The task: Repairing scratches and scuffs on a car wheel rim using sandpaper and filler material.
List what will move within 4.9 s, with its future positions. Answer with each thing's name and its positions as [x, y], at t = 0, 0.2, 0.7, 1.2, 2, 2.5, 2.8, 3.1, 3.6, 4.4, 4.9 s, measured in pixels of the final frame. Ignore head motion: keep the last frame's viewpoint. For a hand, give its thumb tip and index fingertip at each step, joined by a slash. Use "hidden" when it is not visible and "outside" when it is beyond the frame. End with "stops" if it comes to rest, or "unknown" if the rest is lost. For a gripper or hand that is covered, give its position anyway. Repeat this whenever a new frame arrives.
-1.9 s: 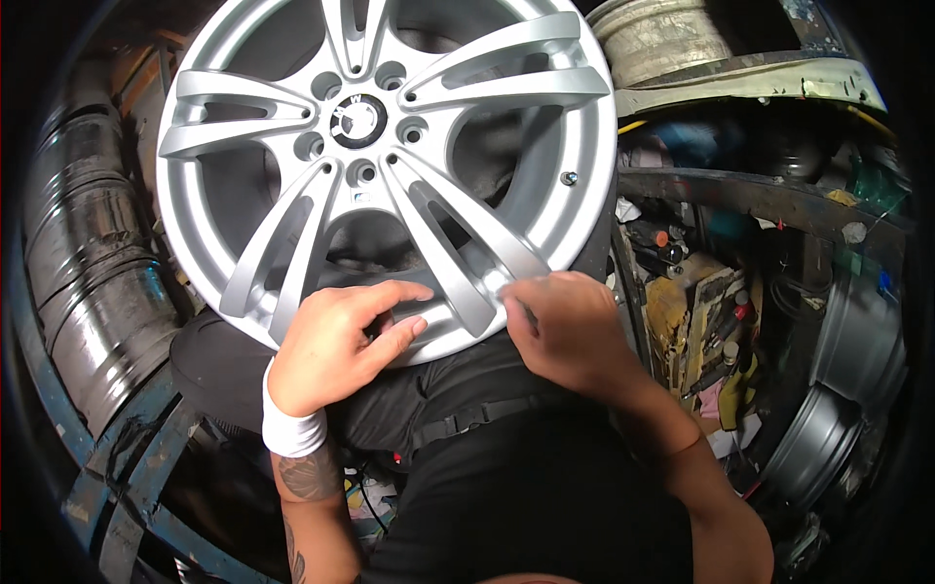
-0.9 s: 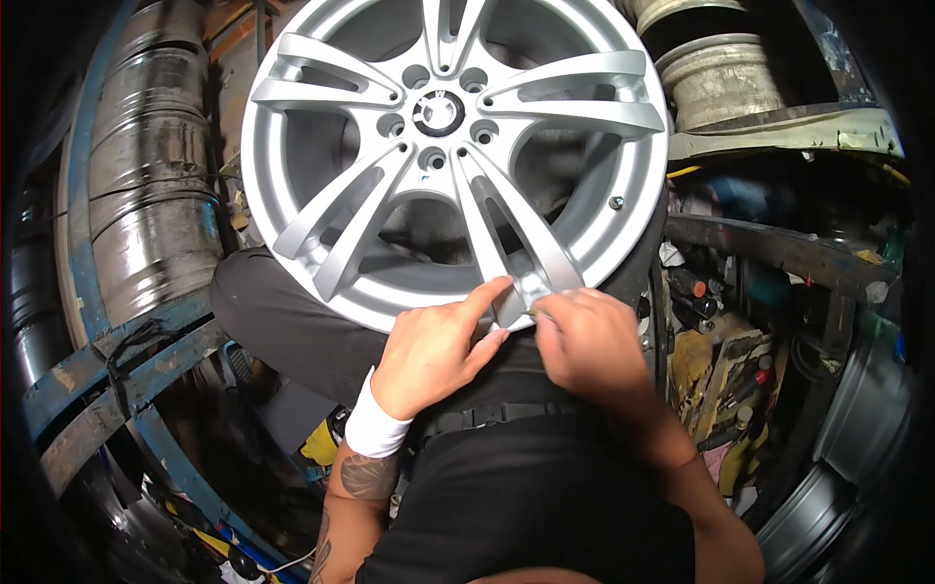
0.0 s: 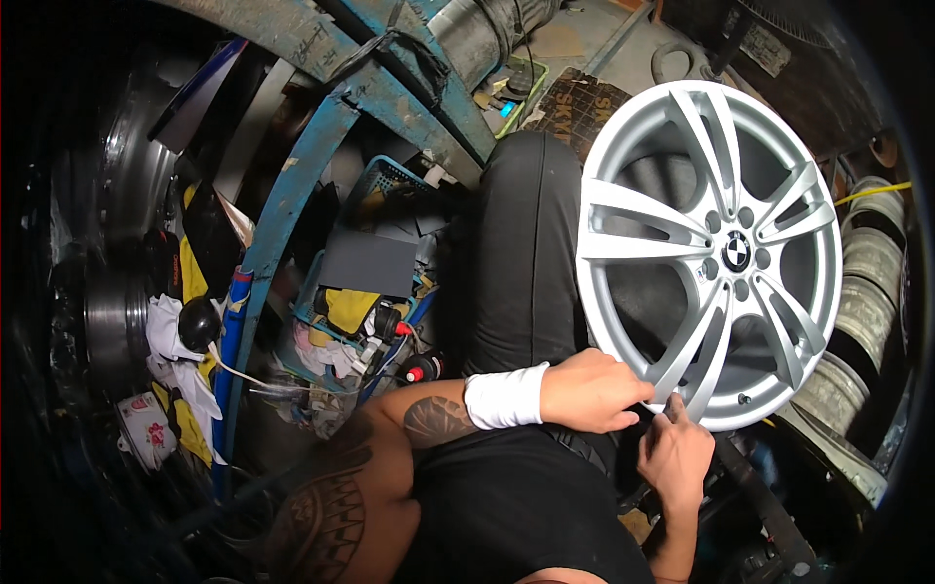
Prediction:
small yellowish sanding block: [649, 409] [589, 370] [445, 275] hidden hidden hidden hidden hidden hidden hidden hidden
gray piece of sandpaper: hidden hidden hidden hidden hidden hidden hidden [408, 218] [426, 227] [614, 363] [618, 372]
left hand: [627, 418]/[637, 394] [617, 431]/[647, 388] [432, 260]/[435, 262] [431, 237]/[416, 213] [442, 229]/[414, 194] [452, 225]/[419, 199] [450, 227]/[416, 200] [434, 224]/[392, 209] [407, 204]/[438, 233] [596, 344]/[611, 313] [611, 364]/[623, 351]
right hand: [649, 432]/[658, 428] [656, 429]/[665, 423] [567, 365]/[576, 341] [606, 362]/[608, 356] [589, 350]/[593, 346] stops

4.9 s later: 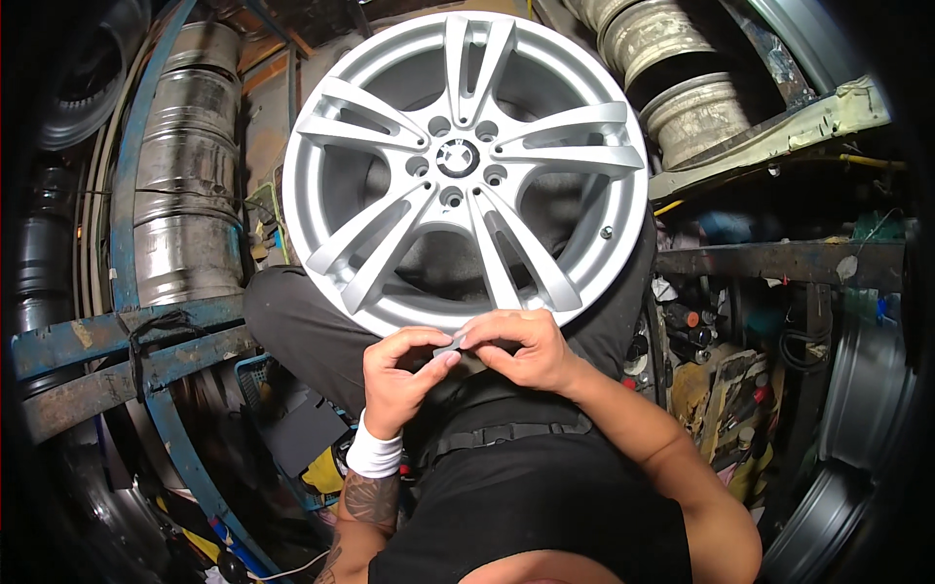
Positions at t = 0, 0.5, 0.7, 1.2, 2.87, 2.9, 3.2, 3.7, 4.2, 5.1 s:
silver BMW alloy wheel rim: [462, 166] [462, 166] [462, 166] [462, 166] [462, 166] [462, 166] [462, 166] [449, 179] stops
gray piece of sandpaper: [460, 352] [469, 360] [470, 360] [465, 346] [520, 351] [523, 348] [540, 384] [568, 319] [560, 319] [569, 323]
left hand: [451, 352]/[446, 335] [451, 341]/[448, 330] [454, 345]/[452, 335] [461, 340]/[455, 325] [511, 361]/[499, 333] [515, 362]/[504, 342] [529, 385]/[491, 378] [424, 100]/[419, 103] [381, 109]/[381, 108] [383, 110]/[373, 101]
right hand: [480, 340]/[466, 331] [471, 336]/[463, 323] [473, 339]/[468, 326] [474, 331]/[468, 321] [530, 353]/[529, 344] [535, 350]/[532, 341] [533, 403]/[527, 391] [571, 336]/[576, 318] [582, 325]/[569, 318] [594, 336]/[563, 308]

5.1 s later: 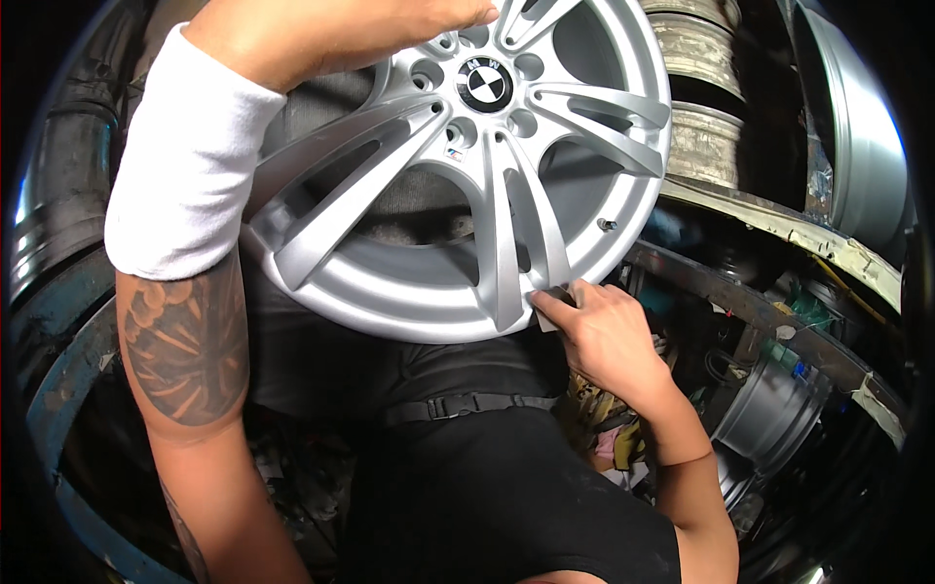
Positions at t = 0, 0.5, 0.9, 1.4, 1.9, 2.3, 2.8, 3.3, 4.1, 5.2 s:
silver BMW alloy wheel rim: [467, 114] [483, 116] [493, 115] [490, 115] [487, 110] [487, 109] [489, 108] [485, 107] [505, 111] [492, 110]
gray piece of sandpaper: [548, 311] [540, 303] [539, 308] [557, 303] [530, 311] [518, 304] [530, 310] [521, 308] [523, 309] [572, 323]
left hand: outside [505, 14]/outside [487, 21]/[466, 1] [484, 25]/[451, 11] [432, 21]/[427, 2] [432, 25]/[418, 9] [433, 34]/[423, 14] [425, 48]/[421, 27] [479, 213]/[503, 200] [502, 262]/[497, 250]
right hand: [573, 329]/[545, 293] [542, 306]/[540, 307] [539, 312]/[552, 315] [562, 317]/[554, 303] [545, 322]/[540, 309] [537, 326]/[520, 314] [551, 317]/[516, 301] [545, 327]/[514, 298] [541, 335]/[517, 300] [562, 319]/[573, 317]

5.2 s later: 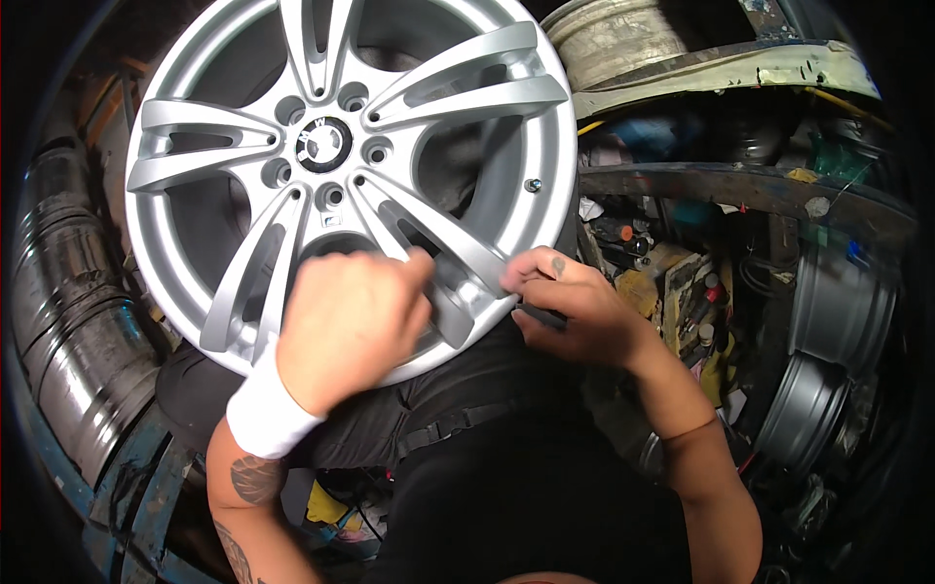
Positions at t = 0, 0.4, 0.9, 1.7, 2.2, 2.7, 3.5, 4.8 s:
silver BMW alloy wheel rim: [339, 161] [329, 165] [320, 168] [317, 174] [318, 175] [321, 172] stops
gray piece of sandpaper: [535, 310] [499, 302] [493, 319] [500, 316] [505, 316] [487, 302] [491, 316] [488, 306]
left hand: [413, 291]/[406, 282] [384, 260]/[384, 245] [389, 257]/[378, 243] [391, 252]/[375, 244] [387, 255]/[373, 244] [384, 260]/[376, 239] [377, 257]/[371, 236] [409, 314]/[419, 283]
right hand: [522, 310]/[531, 303] [519, 321]/[521, 304] [499, 325]/[496, 305] [501, 336]/[493, 316] [506, 331]/[497, 314] [482, 303]/[505, 300] [499, 328]/[501, 315] [499, 324]/[515, 306]

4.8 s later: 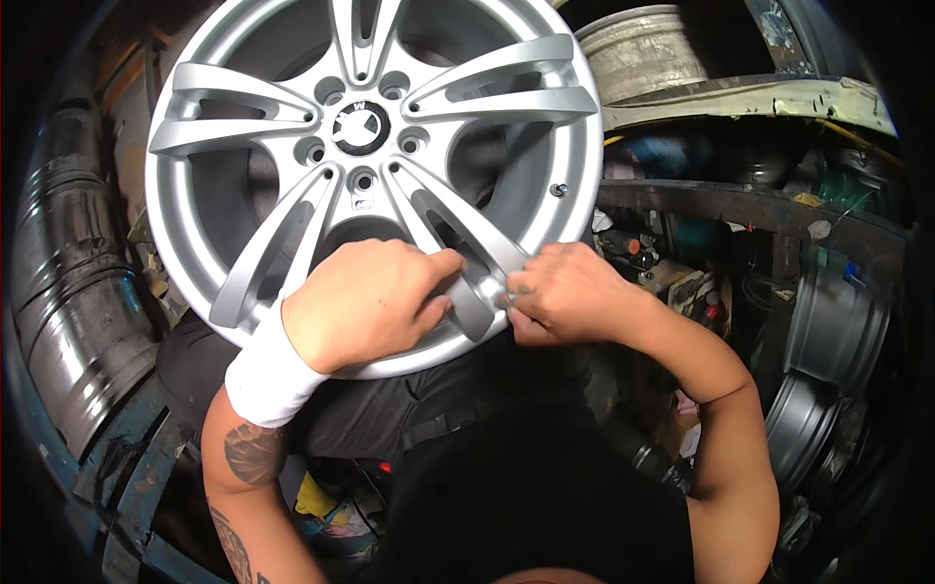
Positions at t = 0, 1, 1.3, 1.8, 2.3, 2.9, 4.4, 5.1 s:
silver BMW alloy wheel rim: [367, 149] [381, 145] [368, 147] [360, 150] [356, 151] [368, 148] [386, 142] [401, 142]
gray piece of sandpaper: [505, 301] [530, 311] [514, 293] [519, 292] [516, 291] [507, 307] [505, 306] [482, 299]
left hand: [434, 299]/[445, 270] [418, 270]/[424, 253] [418, 248]/[413, 235] [419, 244]/[408, 238] [416, 239]/[404, 229] [412, 251]/[407, 234] [412, 264]/[417, 246] [418, 258]/[423, 240]
right hand: [516, 319]/[531, 303] [532, 321]/[542, 314] [524, 307]/[516, 300] [537, 315]/[513, 297] [540, 306]/[512, 289] [527, 313]/[501, 300] [503, 327]/[504, 309] [480, 335]/[484, 314]

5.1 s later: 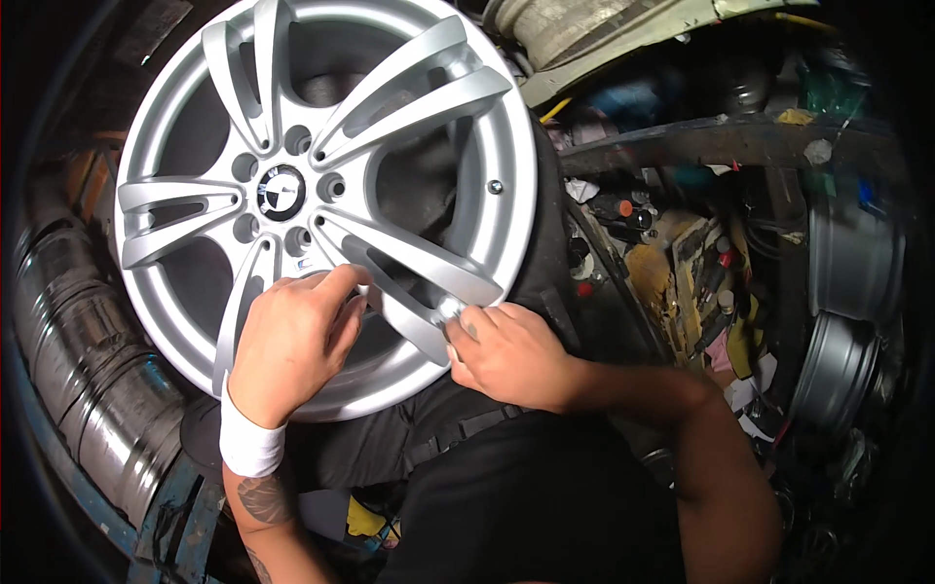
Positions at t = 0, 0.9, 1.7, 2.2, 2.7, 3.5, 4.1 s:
silver BMW alloy wheel rim: [307, 199] [306, 199] [293, 205] [299, 197] [306, 197] [299, 197] [273, 225]
gray piece of sandpaper: [450, 314] [450, 339] [464, 325] [460, 316] [493, 304] [515, 314] [495, 298]
left hand: [357, 303]/[357, 283] [364, 309]/[372, 286] [366, 314]/[371, 294] [372, 326]/[381, 309] [441, 372]/[440, 311] [463, 360]/[442, 301] [344, 266]/[335, 267]
right hand: [456, 351]/[455, 329] [462, 350]/[455, 328] [470, 326]/[468, 319] [470, 315]/[478, 319] [501, 313]/[496, 296] [519, 323]/[502, 304] [481, 311]/[496, 299]

